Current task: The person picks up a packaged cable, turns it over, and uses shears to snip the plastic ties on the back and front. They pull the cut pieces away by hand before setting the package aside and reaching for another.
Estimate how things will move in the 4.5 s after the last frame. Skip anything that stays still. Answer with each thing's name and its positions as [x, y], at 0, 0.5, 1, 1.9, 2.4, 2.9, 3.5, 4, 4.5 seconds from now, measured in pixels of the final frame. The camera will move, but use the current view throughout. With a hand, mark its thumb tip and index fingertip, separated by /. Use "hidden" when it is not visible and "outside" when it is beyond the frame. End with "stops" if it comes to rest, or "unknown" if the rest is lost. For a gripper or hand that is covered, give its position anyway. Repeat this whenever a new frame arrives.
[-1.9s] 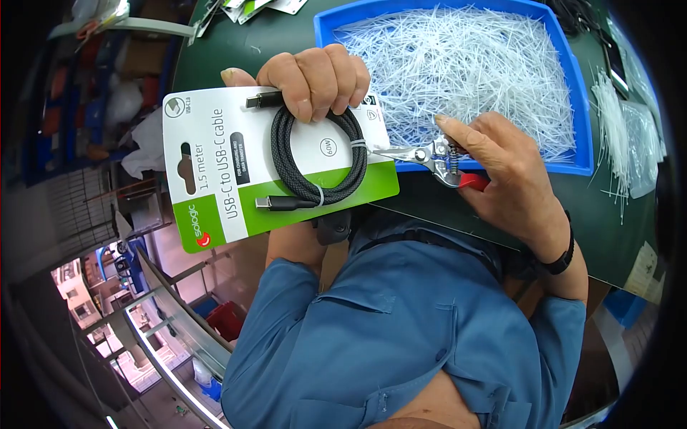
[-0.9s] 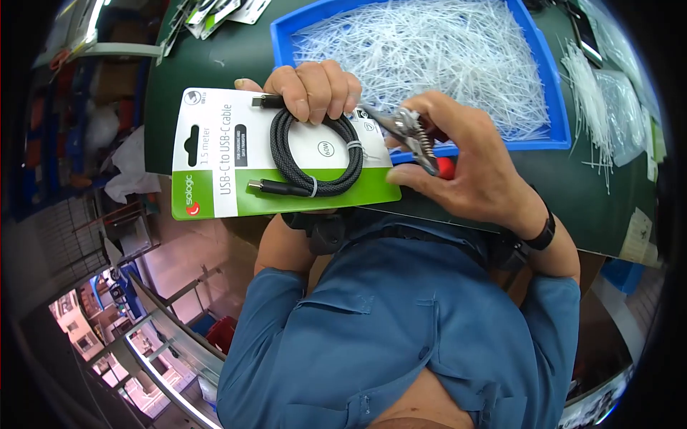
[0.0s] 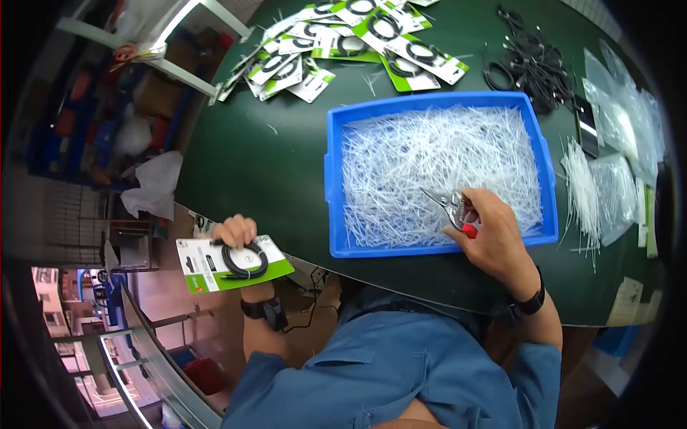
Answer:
red-handled metal shears: [453, 209] [467, 194] [473, 188] [470, 192] [483, 180] [443, 199] [441, 202] [449, 217] [442, 235]
green-white carded USB-C cable: [269, 65] [269, 65] [257, 64] [226, 54] [369, 153] [377, 176] [378, 183] [391, 197] [376, 188]
left hand: [199, 237]/[231, 251] [183, 230]/[194, 229] [293, 57]/[273, 52] [237, 64]/[225, 67] [350, 137]/[361, 123] [368, 171]/[364, 148] [373, 182]/[374, 157] [386, 182]/[391, 164] [361, 174]/[364, 154]
right hand: [452, 228]/[459, 194] [455, 219]/[460, 172] [462, 213]/[472, 163] [471, 216]/[472, 168] [478, 209]/[482, 163] [457, 228]/[455, 178] [452, 228]/[451, 180] [458, 246]/[458, 202] [454, 260]/[449, 214]

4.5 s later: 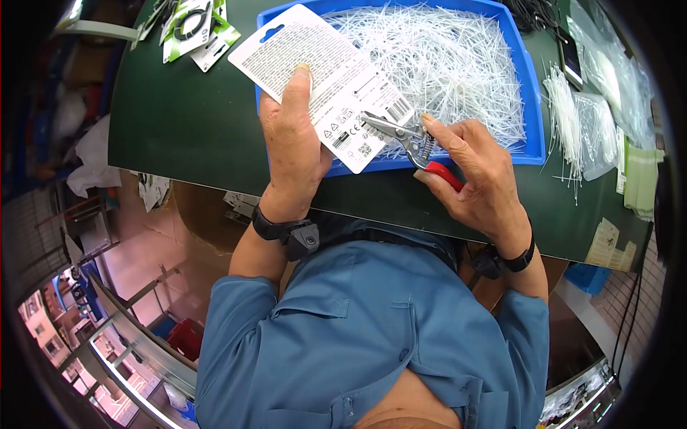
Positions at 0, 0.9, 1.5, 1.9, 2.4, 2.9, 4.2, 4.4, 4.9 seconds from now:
red-handled metal shears: [415, 145] [412, 144] [392, 138] [392, 135] [398, 136] [464, 26] [343, 166] [359, 170] [377, 170]
green-white carded USB-C cable: [322, 86] [318, 82] [327, 77] [330, 78] [344, 74] [280, 20] [153, 187] [252, 199] [304, 194]
left hand: [301, 69]/[304, 49] [296, 69]/[304, 49] [301, 76]/[308, 40] [309, 75]/[311, 41] [326, 67]/[331, 38] [234, 26]/[259, 13] [145, 100]/[246, 118] [191, 94]/[284, 131] [224, 75]/[304, 131]
right hand: [430, 176]/[425, 116] [427, 177]/[424, 122] [406, 176]/[403, 110] [410, 172]/[405, 108] [408, 170]/[409, 110] [465, 88]/[469, 6] [387, 203]/[361, 140] [403, 200]/[380, 145] [428, 196]/[400, 146]

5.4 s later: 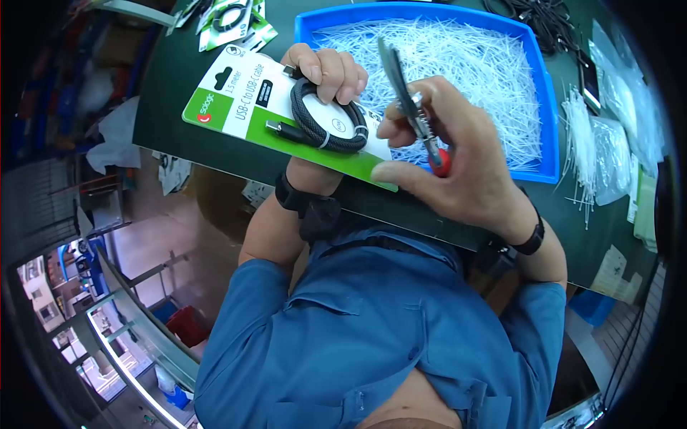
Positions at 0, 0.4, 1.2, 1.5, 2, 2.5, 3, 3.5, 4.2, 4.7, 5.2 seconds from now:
red-handled metal shears: [416, 116] [409, 121] [460, 107] [435, 81] [442, 70] [435, 64] [421, 79] [421, 80] [427, 109] [427, 107] [442, 126]
green-white carded USB-C cable: [290, 113] [305, 107] [255, 106] [192, 190] hidden hidden hidden hidden hidden hidden hidden
green-white carded USB-C cable: [228, 21] [228, 21] [228, 21] [228, 21] [228, 21] [229, 8] [226, 9] [249, 22] [333, 82] [338, 79] [362, 91]
left hand: [282, 71]/[314, 77] [296, 77]/[321, 81] [225, 78]/[269, 78] [149, 174]/[186, 173] [145, 169]/[162, 169] [250, 6]/[223, 5] [249, 9]/[229, 4] [215, 10]/outside [310, 72]/[322, 54] [326, 77]/[334, 55] [351, 71]/[358, 56]
right hand: [385, 159]/[398, 112] [385, 148]/[400, 108] [403, 158]/[404, 125] [441, 105]/[432, 79] [434, 99]/[433, 69] [428, 106]/[439, 55] [430, 122]/[431, 49] [425, 131]/[421, 48] [434, 149]/[443, 78] [438, 145]/[443, 81] [448, 160]/[454, 105]

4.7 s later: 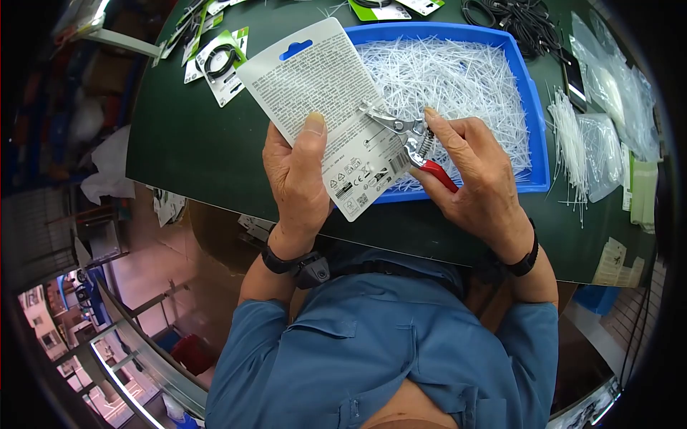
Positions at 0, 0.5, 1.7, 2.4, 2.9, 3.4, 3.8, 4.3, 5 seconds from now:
red-handled metal shears: [413, 136] [429, 152] [426, 179] [431, 182] [413, 169] [415, 171] [474, 114] [354, 172] [362, 172]
green-white carded USB-C cable: [324, 116] [349, 125] [343, 123] [354, 113] [367, 116] [371, 119] [344, 86] [210, 152] [225, 152]
left hand: [312, 118]/[318, 93] [336, 109]/[343, 91] [313, 106]/[326, 86] [334, 100]/[345, 81] [348, 112]/[361, 88] [354, 111]/[363, 89] [321, 81]/[329, 66] [210, 80]/[230, 128] [238, 68]/[264, 140]
right hand: [427, 172]/[428, 110] [438, 184]/[440, 131] [438, 211]/[437, 154] [443, 209]/[443, 158] [427, 203]/[428, 145] [428, 201]/[429, 148] [475, 161]/[491, 87] [394, 207]/[368, 140] [406, 197]/[373, 144]

